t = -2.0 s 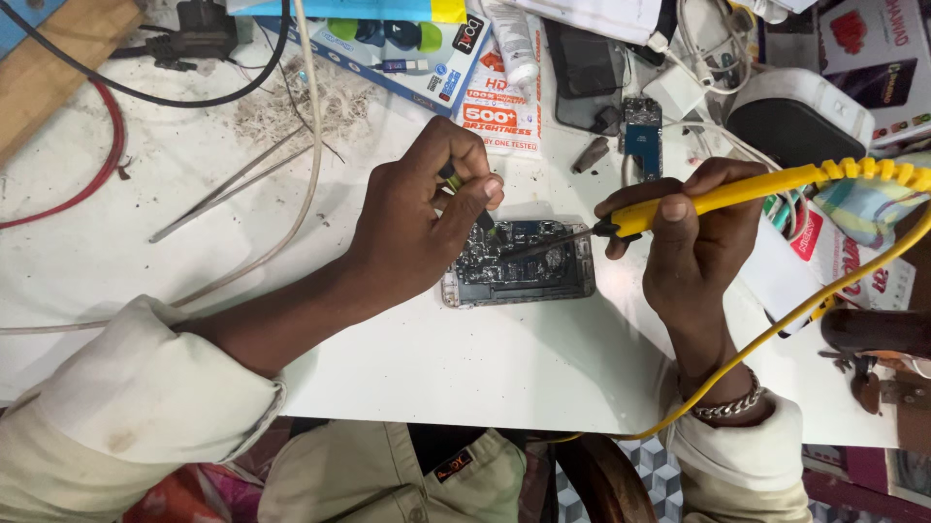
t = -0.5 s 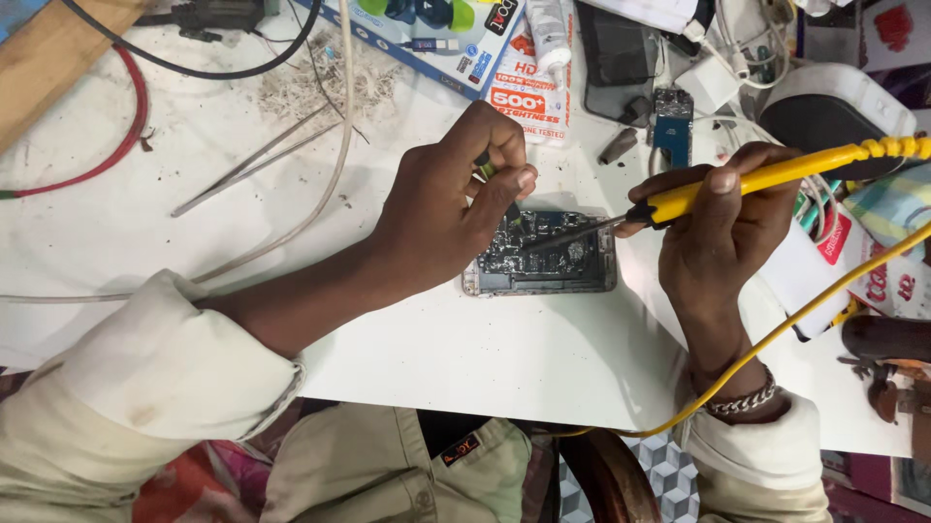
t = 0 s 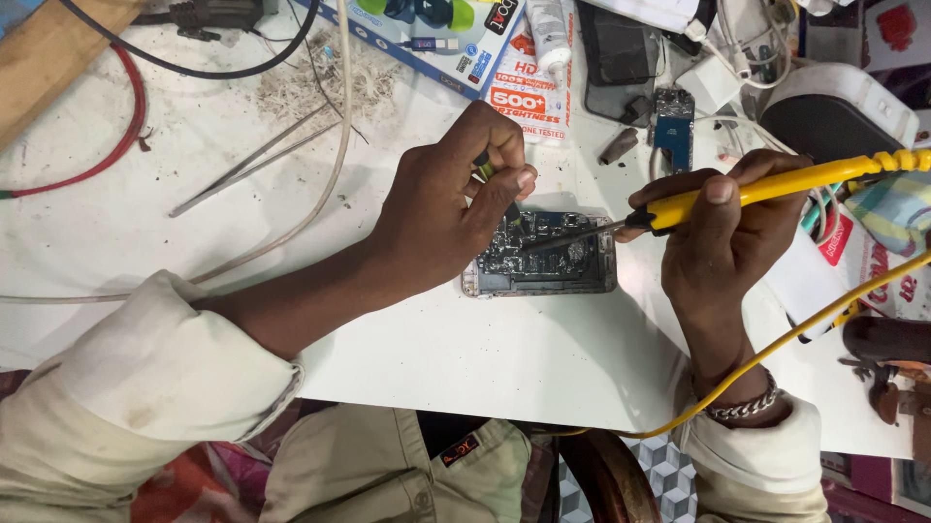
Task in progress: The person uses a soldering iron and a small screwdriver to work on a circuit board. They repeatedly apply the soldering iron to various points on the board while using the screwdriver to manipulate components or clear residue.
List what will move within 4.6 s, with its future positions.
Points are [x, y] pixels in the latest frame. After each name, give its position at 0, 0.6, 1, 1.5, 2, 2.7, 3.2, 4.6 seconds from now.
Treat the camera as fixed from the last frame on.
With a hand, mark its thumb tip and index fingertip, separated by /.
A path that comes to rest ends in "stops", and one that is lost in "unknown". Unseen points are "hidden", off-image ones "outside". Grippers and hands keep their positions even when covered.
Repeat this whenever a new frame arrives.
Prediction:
yellow soldering iron: [724, 195] [740, 181] [724, 190] [721, 192] [718, 196] [725, 201] [733, 200] [726, 212]
small black and green screwdriver: [493, 180] [496, 183] [494, 182] [494, 180] [493, 180] [495, 181] [492, 175] [515, 188]
left hand: [528, 173]/[512, 159] [530, 174]/[513, 163] [527, 174]/[512, 159] [527, 170]/[511, 158] [526, 170]/[510, 157] [522, 170]/[503, 160] [522, 168]/[502, 133] [527, 192]/[542, 134]
right hand: [722, 179]/[741, 179] [757, 159]/[744, 166] [733, 170]/[728, 174] [724, 179]/[726, 179] [722, 182]/[727, 187] [719, 181]/[732, 187] [719, 186]/[735, 192] [705, 194]/[727, 190]

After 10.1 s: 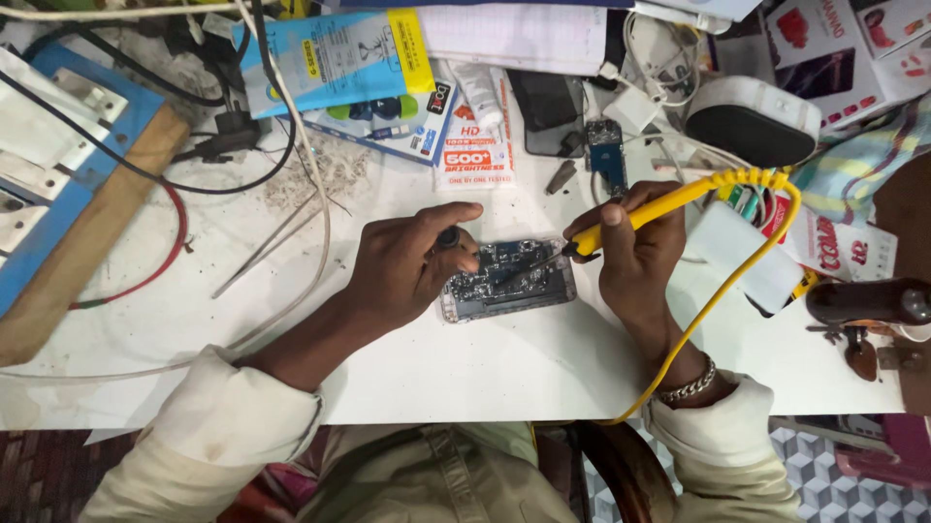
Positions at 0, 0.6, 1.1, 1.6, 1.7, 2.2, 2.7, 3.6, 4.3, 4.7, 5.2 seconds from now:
left hand: [482, 258]/[474, 211] [481, 252]/[470, 208] [484, 261]/[472, 208] [485, 269]/[474, 209] [484, 269]/[475, 209] [475, 261]/[474, 212] [471, 253]/[464, 205] [454, 230]/[463, 199] [456, 227]/[461, 198] [456, 224]/[460, 200] [460, 220]/[461, 190]
right hand: [612, 206]/[629, 204] [615, 203]/[631, 203] [618, 203]/[630, 208] [606, 214]/[619, 207] [605, 211]/[618, 204] [603, 215]/[611, 210] [634, 202]/[645, 199] [624, 209]/[635, 201] [616, 214]/[623, 200] [616, 216]/[620, 196] [614, 220]/[619, 203]

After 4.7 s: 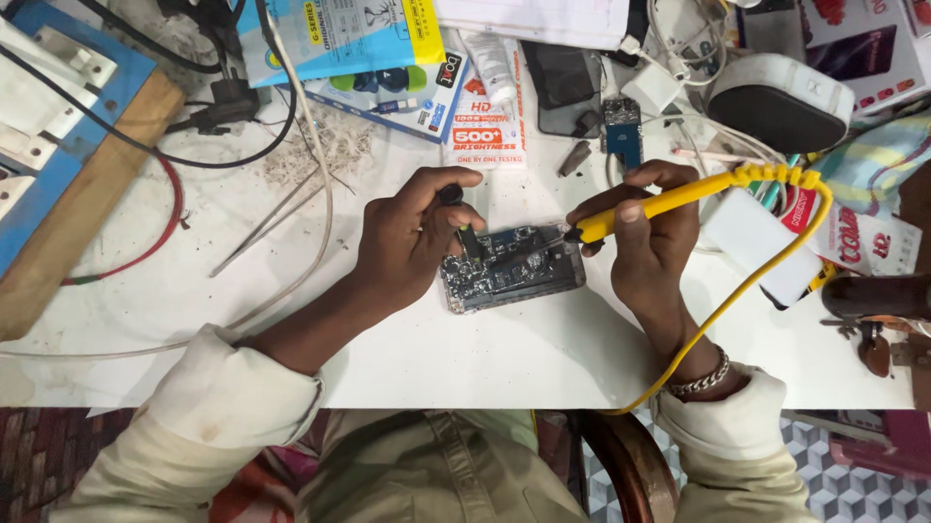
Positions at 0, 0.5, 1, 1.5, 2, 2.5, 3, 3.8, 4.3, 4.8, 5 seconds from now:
yellow soldering iron: [640, 211] [640, 212] [642, 212] [654, 217] [676, 216] [673, 218] [684, 221] [691, 229] [686, 231] [664, 222] [648, 221]
right hand: [634, 201]/[638, 180] [631, 206]/[636, 188] [637, 203]/[638, 187] [657, 215]/[651, 195] [687, 198]/[678, 184] [683, 206]/[677, 182] [691, 226]/[679, 187] [719, 227]/[692, 190] [715, 230]/[679, 194] [686, 231]/[665, 185] [657, 235]/[646, 179]

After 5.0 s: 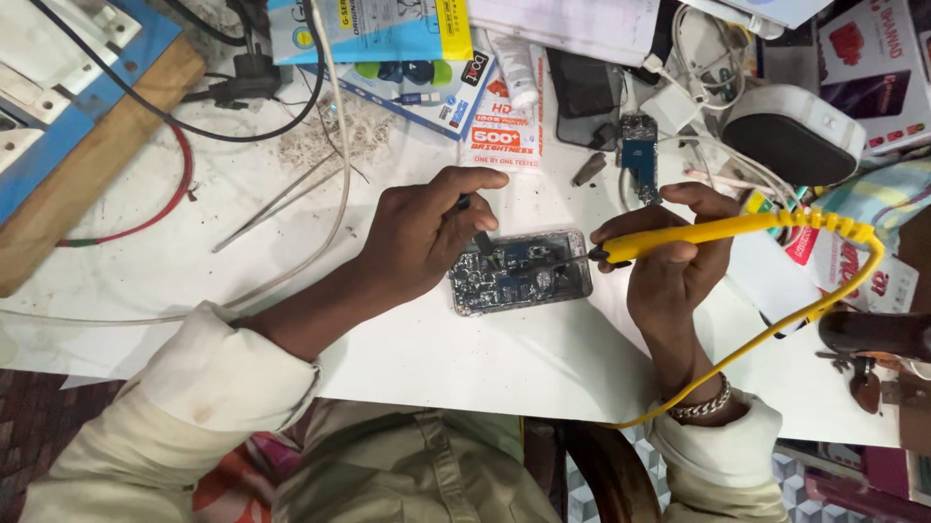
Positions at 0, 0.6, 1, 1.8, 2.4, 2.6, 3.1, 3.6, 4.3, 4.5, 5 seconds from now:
yellow soldering iron: [675, 238] [683, 232] [687, 234] [675, 236] [664, 240] [662, 243] [672, 240] [660, 249] [669, 252] [666, 252] [679, 252]
right hand: [686, 253]/[674, 197] [710, 241]/[691, 196] [722, 244]/[689, 200] [699, 242]/[667, 208] [673, 255]/[641, 222] [656, 241]/[640, 232] [685, 239]/[655, 238] [661, 254]/[641, 244] [692, 261]/[659, 239] [681, 271]/[652, 238] [700, 273]/[675, 233]

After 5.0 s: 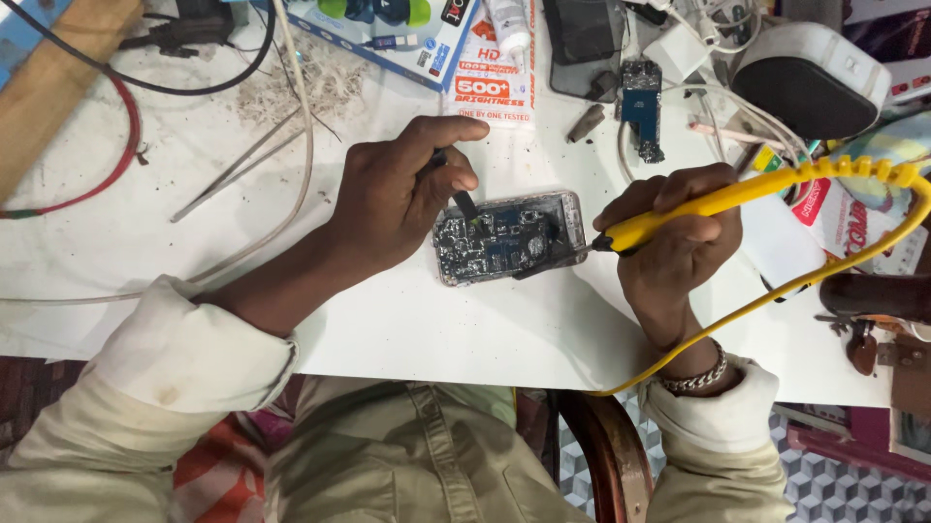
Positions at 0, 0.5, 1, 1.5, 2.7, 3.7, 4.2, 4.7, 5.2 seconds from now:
yellow soldering iron: [687, 212] [696, 209] [699, 212] [691, 217] [707, 213] [710, 224] [713, 224] [713, 221] [710, 206]
small black and green screwdriver: [457, 192] [456, 194] [454, 192] [457, 192] [451, 184] [457, 191] [450, 189] [434, 174] [411, 205]
left hand: [476, 171]/[475, 129] [473, 169]/[476, 128] [473, 168]/[474, 130] [474, 169]/[475, 132] [469, 169]/[468, 120] [465, 186]/[458, 144] [457, 182]/[453, 147] [453, 184]/[449, 147] [463, 208]/[450, 175]
right hand: [710, 237]/[682, 191] [732, 217]/[685, 198] [733, 234]/[695, 196] [717, 244]/[682, 200] [730, 237]/[710, 189] [725, 252]/[700, 201] [728, 247]/[692, 203] [741, 244]/[690, 203] [741, 223]/[684, 187]

